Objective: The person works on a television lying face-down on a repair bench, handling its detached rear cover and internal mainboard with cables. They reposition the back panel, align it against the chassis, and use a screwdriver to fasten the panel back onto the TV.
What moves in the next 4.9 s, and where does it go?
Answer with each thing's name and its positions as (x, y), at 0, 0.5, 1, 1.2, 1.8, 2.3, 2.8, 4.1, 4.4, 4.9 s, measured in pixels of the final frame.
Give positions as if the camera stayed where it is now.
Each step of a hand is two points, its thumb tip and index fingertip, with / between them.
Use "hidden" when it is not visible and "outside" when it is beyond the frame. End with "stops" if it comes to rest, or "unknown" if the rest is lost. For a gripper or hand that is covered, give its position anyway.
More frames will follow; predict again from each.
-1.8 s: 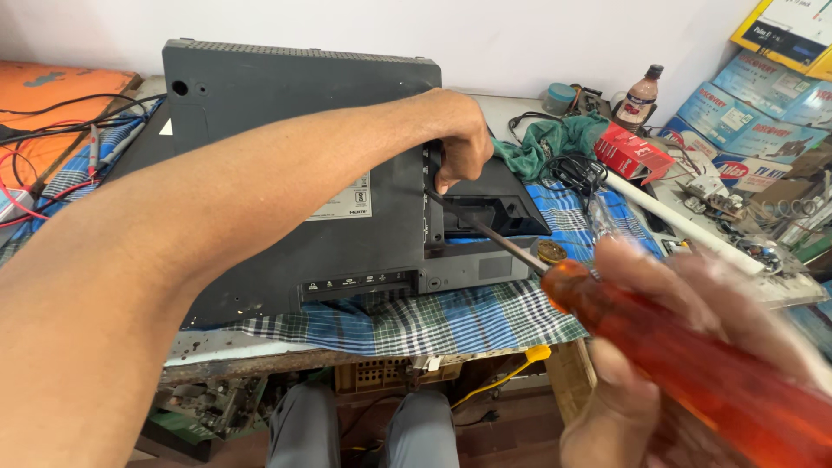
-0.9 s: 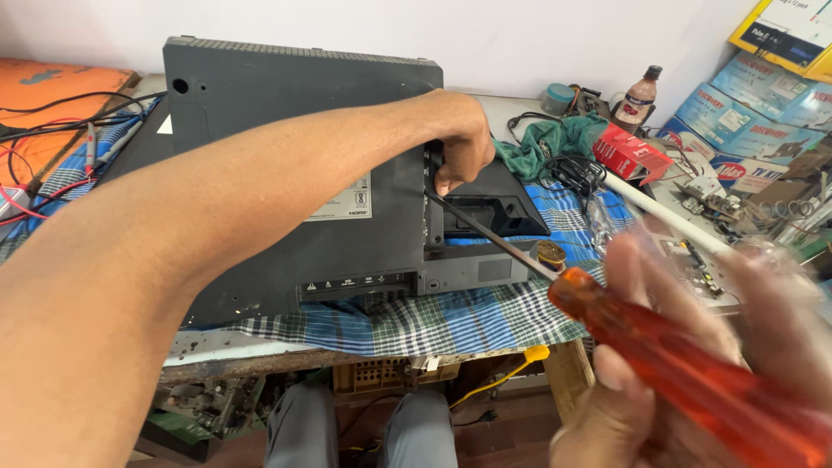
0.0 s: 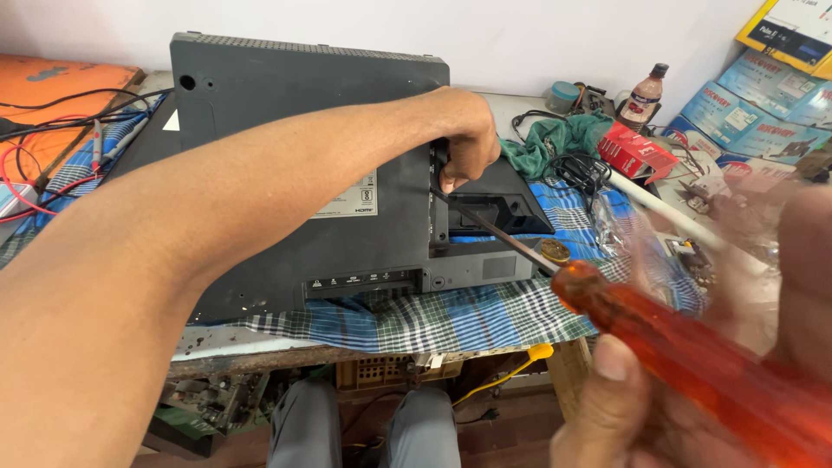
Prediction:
orange-handled screwdriver: (581, 287) (572, 285) (573, 288) (571, 279) (571, 273) (580, 282) (573, 265) (564, 275) (549, 283) (556, 288)
right hand: (612, 323)/(719, 252) (587, 321)/(677, 258) (570, 315)/(598, 253) (586, 324)/(635, 277) (597, 320)/(649, 266) (558, 287)/(604, 217) (597, 313)/(634, 259) (564, 302)/(608, 265) (548, 283)/(595, 222) (543, 286)/(615, 240)

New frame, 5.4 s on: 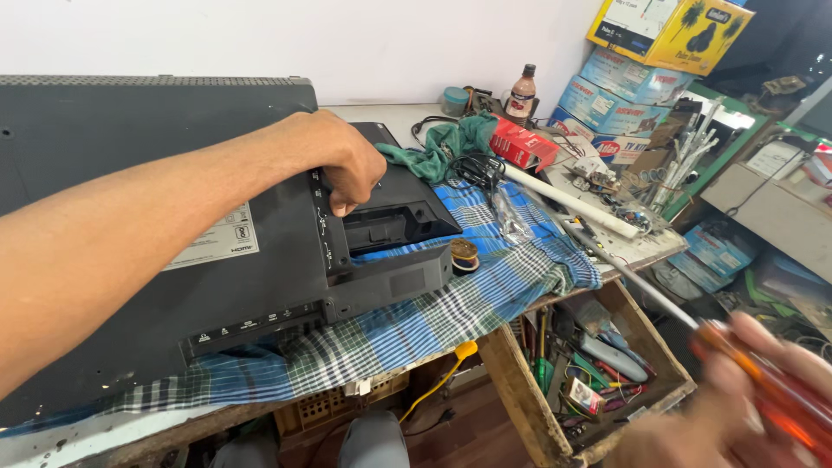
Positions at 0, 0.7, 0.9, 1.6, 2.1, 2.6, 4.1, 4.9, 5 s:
orange-handled screwdriver: (702, 335) (558, 277) (561, 277) (551, 255) stops
dark grey TV rear cover: (162, 237) (178, 257) (180, 256) (195, 254) (205, 274) (265, 332) (227, 357) (231, 364) (230, 366)
black plastic port plate: (254, 326) hidden hidden hidden hidden hidden (250, 251) (253, 246) (257, 232)
left hand: (331, 210)/(339, 212) (341, 195)/(353, 200) (345, 197)/(357, 200) (371, 183)/(370, 173) (115, 327)/outside (60, 339)/(55, 316) (61, 386)/(18, 340) (67, 395)/(37, 343) (69, 395)/(39, 343)
right hand: (681, 348)/(756, 388) (555, 307)/(565, 301) (553, 301)/(578, 285) (302, 285)/(373, 202) (314, 315)/(369, 238) (379, 310)/(396, 269) (293, 251)/(294, 237) (301, 253)/(307, 247) (307, 242)/(310, 236)

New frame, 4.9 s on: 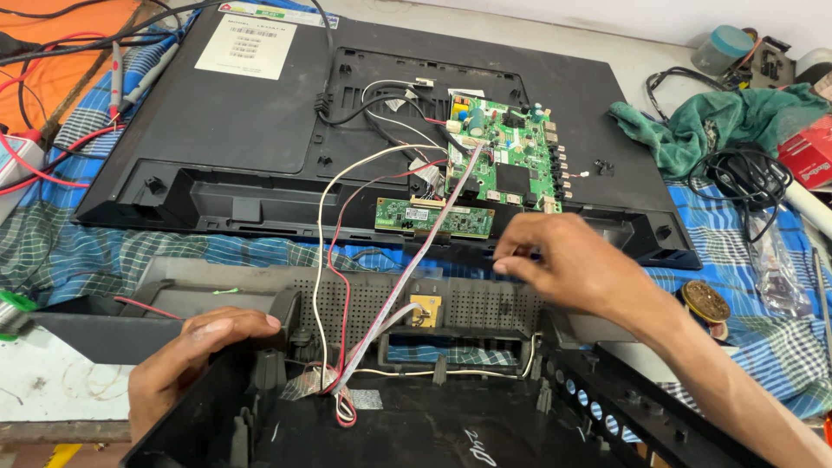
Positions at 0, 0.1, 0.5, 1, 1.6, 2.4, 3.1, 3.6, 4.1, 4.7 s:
dark grey TV rear cover: (397, 393) (395, 394) (397, 397) (397, 396) (396, 398) (395, 396) (394, 396) (399, 396) (393, 392) (443, 317)
black plastic port plate: (455, 256) (472, 246) (463, 325) (449, 337) (449, 340) (440, 345) (438, 345) (437, 348) (448, 358) (459, 361)
left hand: (238, 364)/(222, 316) (240, 364)/(224, 317) (241, 366)/(224, 317) (244, 362)/(228, 316) (238, 361)/(229, 316) (231, 363)/(230, 317) (233, 362)/(238, 316) (235, 369)/(238, 320) (219, 346)/(239, 309) (262, 388)/(227, 345)
right hand: (499, 269)/(504, 259) (516, 263)/(516, 250) (516, 325)/(517, 330) (504, 331)/(481, 309) (497, 336)/(490, 317) (487, 347)/(487, 326) (486, 353)/(476, 322) (465, 360)/(424, 328) (619, 291)/(588, 247) (565, 393)/(574, 348)

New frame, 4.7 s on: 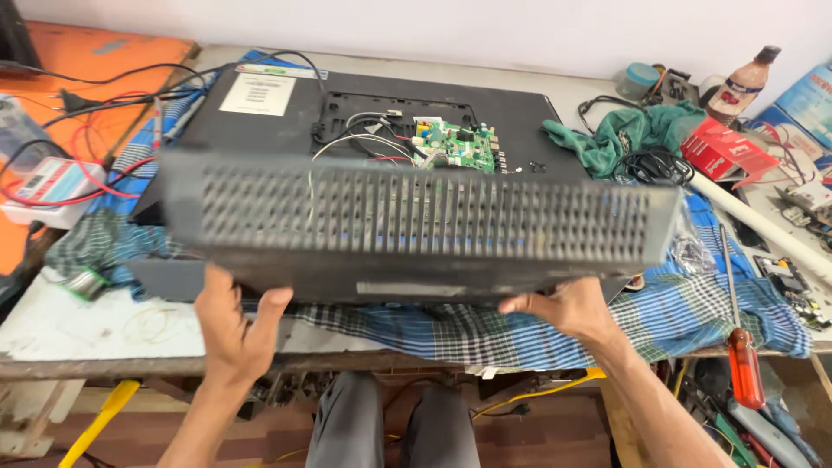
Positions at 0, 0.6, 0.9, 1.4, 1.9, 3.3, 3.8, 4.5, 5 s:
dark grey TV rear cover: (410, 247) (411, 183) (408, 158) (412, 146) (413, 159) hidden hidden (382, 177) (387, 166)
black plastic port plate: (423, 278) (431, 278) (435, 278) (435, 278) (437, 277) hidden hidden (392, 256) (428, 241)
left hand: (284, 287)/(259, 263) (395, 383)/(378, 329) (416, 328)/(400, 280) (423, 305)/(398, 263) (428, 305)/(391, 303) unknown
right hand: (509, 309)/(515, 279) (526, 247)/(522, 203) (540, 213)/(526, 188) (551, 180)/(534, 176) (542, 176)/(521, 185) (806, 267)/(805, 246) (783, 227)/(791, 214) (823, 175)/(823, 175) (456, 231)/(453, 214)

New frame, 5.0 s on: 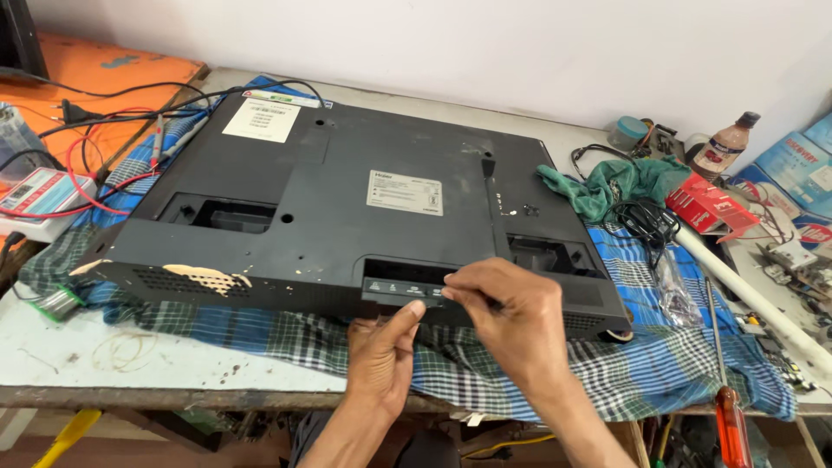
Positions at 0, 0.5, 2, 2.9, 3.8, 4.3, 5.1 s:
left hand: (415, 309)/(398, 292) (414, 312)/(389, 308) (415, 313)/(391, 299) (414, 313)/(393, 297) (413, 313)/(393, 298) (411, 315)/(390, 302) (412, 312)/(393, 294)
right hand: (449, 289)/(447, 272) (428, 296)/(421, 281) (441, 292)/(428, 276) (422, 294)/(422, 289) (415, 295)/(420, 287) (415, 291)/(421, 291) (412, 290)/(427, 293)

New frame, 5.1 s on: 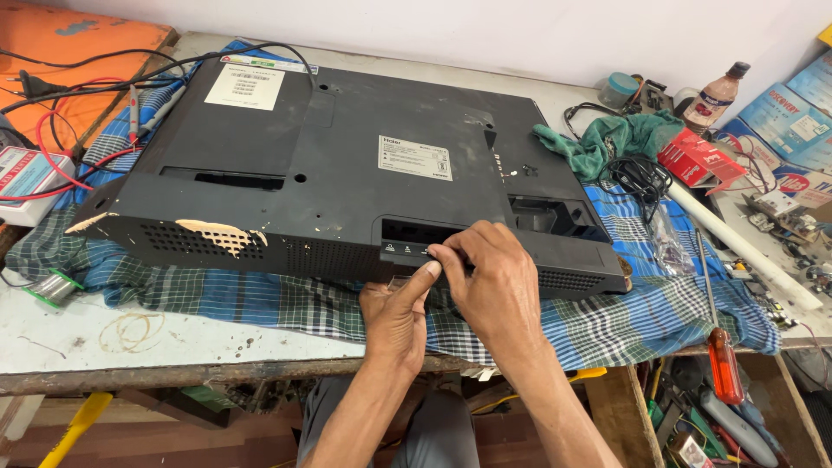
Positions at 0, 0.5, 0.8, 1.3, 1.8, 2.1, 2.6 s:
orange-handled screwdriver: (715, 325) (715, 325) (715, 325) (715, 325) (715, 325) (735, 326) (759, 328)
left hand: (433, 270)/(413, 254) (434, 270)/(412, 255) (435, 268)/(416, 258) (435, 266)/(413, 261) (432, 266)/(407, 277) (419, 268)/(396, 272) (415, 263)/(403, 261)
right hand: (435, 248)/(450, 250) (431, 247)/(444, 245) (443, 248)/(444, 246) (438, 248)/(449, 247) (468, 229)/(467, 229) (704, 281)/(717, 268) (762, 346)/(777, 339)

